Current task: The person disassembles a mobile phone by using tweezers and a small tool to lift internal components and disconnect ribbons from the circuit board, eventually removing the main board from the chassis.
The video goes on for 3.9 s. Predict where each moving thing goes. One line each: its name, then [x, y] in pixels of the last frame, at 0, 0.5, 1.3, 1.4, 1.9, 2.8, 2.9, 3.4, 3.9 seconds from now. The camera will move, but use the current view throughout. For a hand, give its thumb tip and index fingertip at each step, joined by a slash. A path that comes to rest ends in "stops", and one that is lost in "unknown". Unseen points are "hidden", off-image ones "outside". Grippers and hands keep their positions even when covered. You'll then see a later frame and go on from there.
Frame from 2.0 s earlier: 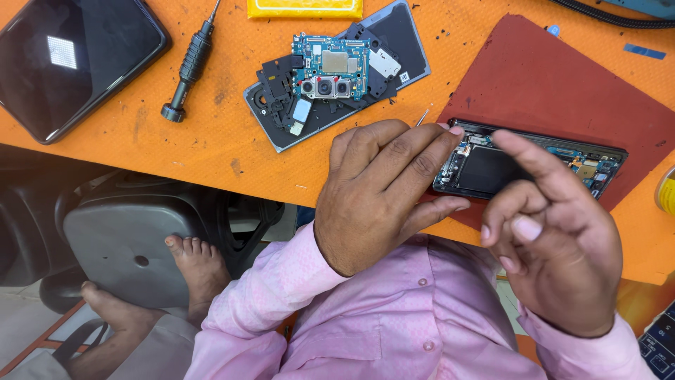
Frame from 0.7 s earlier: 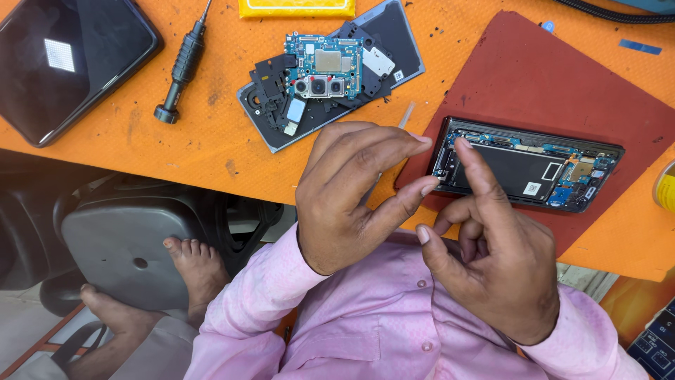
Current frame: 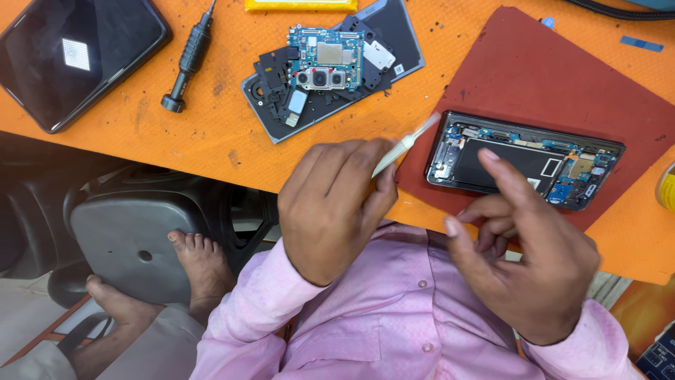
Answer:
silver metal tweezers: [386, 160] [472, 263] [472, 280] [466, 260] [448, 174] [466, 148] [467, 148] [457, 146] [455, 148]
opened phone chassis: [525, 160] [525, 160] [525, 160] [525, 160] [521, 147] [520, 153] stops
left hand: [387, 167]/[385, 143] [458, 329]/[486, 248] [446, 358]/[490, 258] [479, 286]/[493, 233] [452, 187]/[453, 157] [457, 190]/[459, 159] [452, 194]/[458, 163] [433, 192]/[449, 155] [440, 188]/[445, 155]
right hand: [454, 216]/[490, 152] [529, 235]/[541, 225] [545, 251]/[563, 241] [520, 241]/[539, 230] [482, 180]/[498, 143] [478, 180]/[487, 141] [480, 178]/[489, 139] stops

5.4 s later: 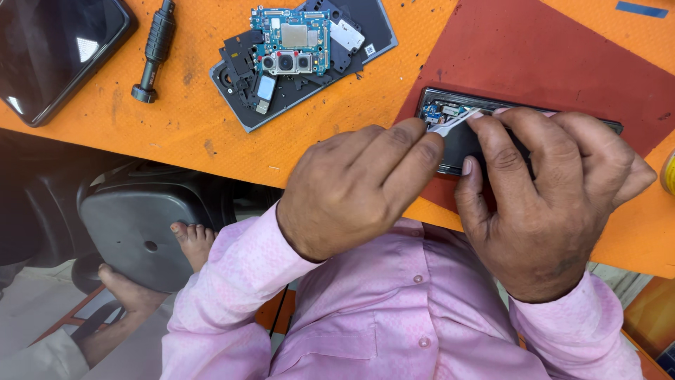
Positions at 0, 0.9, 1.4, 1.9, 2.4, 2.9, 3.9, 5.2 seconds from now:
silver metal tweezers: [441, 130] [438, 130] [415, 144] [381, 159] [467, 262] [425, 285] [441, 205] [450, 151]
opened phone chassis: [515, 137] [459, 138] [451, 136] [500, 137] [500, 137] [500, 137] [487, 145] [492, 145]
left hand: [417, 164]/[431, 131] [431, 160]/[423, 130] [419, 164]/[406, 130] [392, 173]/[376, 151] [432, 281]/[449, 261] [481, 294]/[496, 272] [458, 201]/[495, 198] [467, 178]/[482, 145]
right hand: [484, 174]/[484, 136] [494, 139]/[493, 118] [493, 126]/[490, 118] [532, 134]/[546, 107] [510, 265]/[519, 251] [507, 275]/[512, 254] [536, 212]/[618, 167] [542, 184]/[561, 172]

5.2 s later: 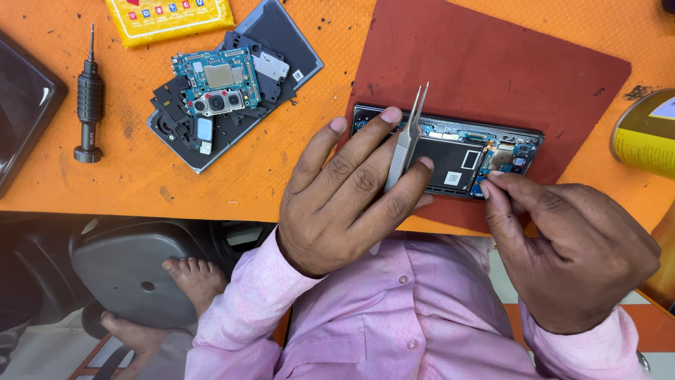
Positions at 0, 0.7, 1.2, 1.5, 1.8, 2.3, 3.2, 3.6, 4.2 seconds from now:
silver metal tweezers: [397, 169] [397, 167] [401, 168] [399, 168] [400, 169] [403, 165] [472, 200] [467, 205] [369, 210]
left hand: [418, 193]/[424, 161] [416, 195]/[425, 166] [412, 189]/[425, 166] [415, 192]/[425, 167] [416, 194]/[427, 167] [415, 187]/[423, 165] [449, 221]/[451, 211] [458, 226]/[454, 215] [404, 347]/[414, 198]
right hand: [495, 186]/[509, 173] [495, 178]/[507, 162] [500, 185]/[512, 159] [497, 197]/[505, 170] [497, 202]/[504, 181] [526, 154]/[530, 142] [517, 160]/[511, 138] [520, 155]/[524, 132] [520, 140]/[531, 123]

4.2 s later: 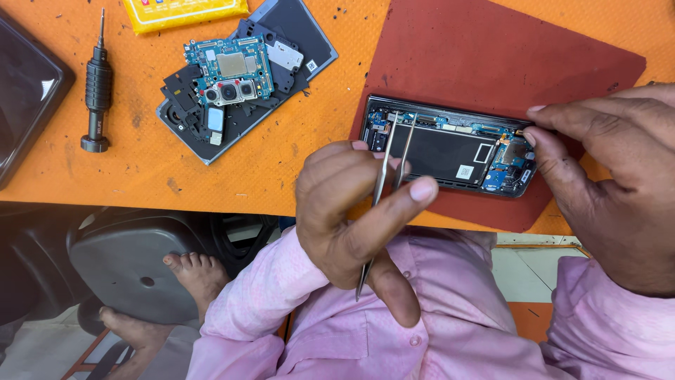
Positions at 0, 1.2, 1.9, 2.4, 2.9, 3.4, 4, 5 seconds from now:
silver metal tweezers: [378, 201] [481, 213] [463, 220] [433, 241] [443, 241] [447, 224] [480, 221] [489, 209]
left hand: [413, 340]/[424, 189] [475, 220]/[493, 208] [464, 224]/[471, 218] [458, 224]/[456, 210] [474, 223]/[475, 200] [485, 219]/[481, 186] [469, 226]/[483, 224] [464, 235]/[480, 224]
right hand: [533, 131]/[545, 113] [528, 184]/[560, 159] [516, 194]/[529, 173] [501, 198]/[503, 178] [492, 208]/[494, 179] [495, 208]/[502, 186] [498, 206]/[515, 199] [501, 201]/[517, 179]

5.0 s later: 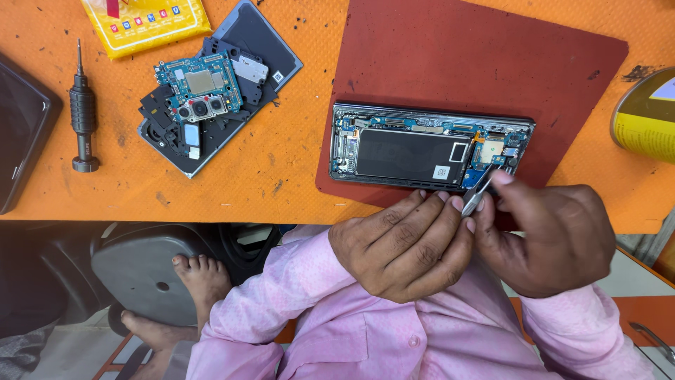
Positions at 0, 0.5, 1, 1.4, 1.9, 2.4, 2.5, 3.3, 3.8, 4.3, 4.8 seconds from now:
silver metal tweezers: [469, 207] [467, 207] [436, 224] [411, 216] [358, 238] [327, 225] [325, 225] [298, 228] [292, 221] [302, 211] [313, 216]
opened phone chassis: [429, 149] [429, 149] [429, 149] [425, 147] [427, 149] [426, 148] [426, 148] [414, 152] [399, 151] [396, 148] [416, 150]
left hand: [445, 234]/[461, 222] [447, 226]/[462, 219] [423, 231]/[434, 231] [407, 213]/[420, 208] [378, 200]/[366, 202] [351, 186]/[334, 184] [348, 187]/[332, 182] [333, 198]/[311, 181] [328, 202]/[305, 179] [340, 192]/[314, 175] [344, 183]/[323, 171]
right hand: [487, 195]/[499, 173] [506, 173]/[520, 155] [495, 165]/[517, 161] [496, 164]/[515, 161] [496, 180]/[520, 167] [491, 176]/[496, 163] [490, 176]/[497, 163] [407, 159]/[397, 133] [399, 155]/[391, 127] [393, 160]/[376, 129] [385, 176]/[366, 148]

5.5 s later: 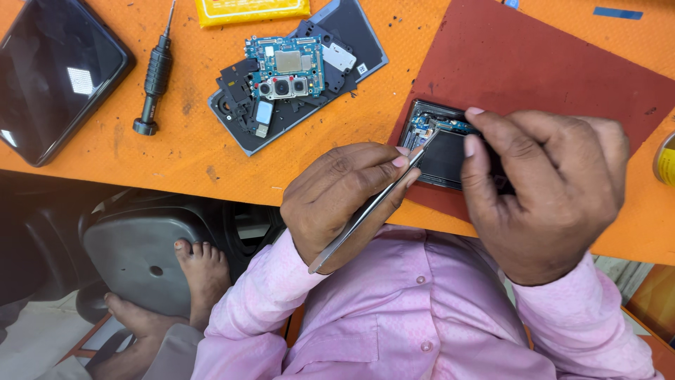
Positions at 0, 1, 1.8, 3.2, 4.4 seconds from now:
silver metal tweezers: [373, 203] [344, 168] [360, 149] [405, 172] [404, 175]
opened phone chassis: [487, 154] [497, 156] [499, 161] [501, 166] [498, 168]
long blue circuit board: [456, 127] [476, 134] [492, 145] [510, 154] [511, 160]
left hand: [413, 176]/[399, 164] [393, 152]/[378, 130] [429, 130]/[410, 117] [459, 151]/[461, 123] [467, 165]/[469, 132]
right hand: [484, 152]/[483, 124] [475, 141]/[479, 124] [473, 144]/[508, 93] [534, 202]/[542, 166] [547, 202]/[558, 176]

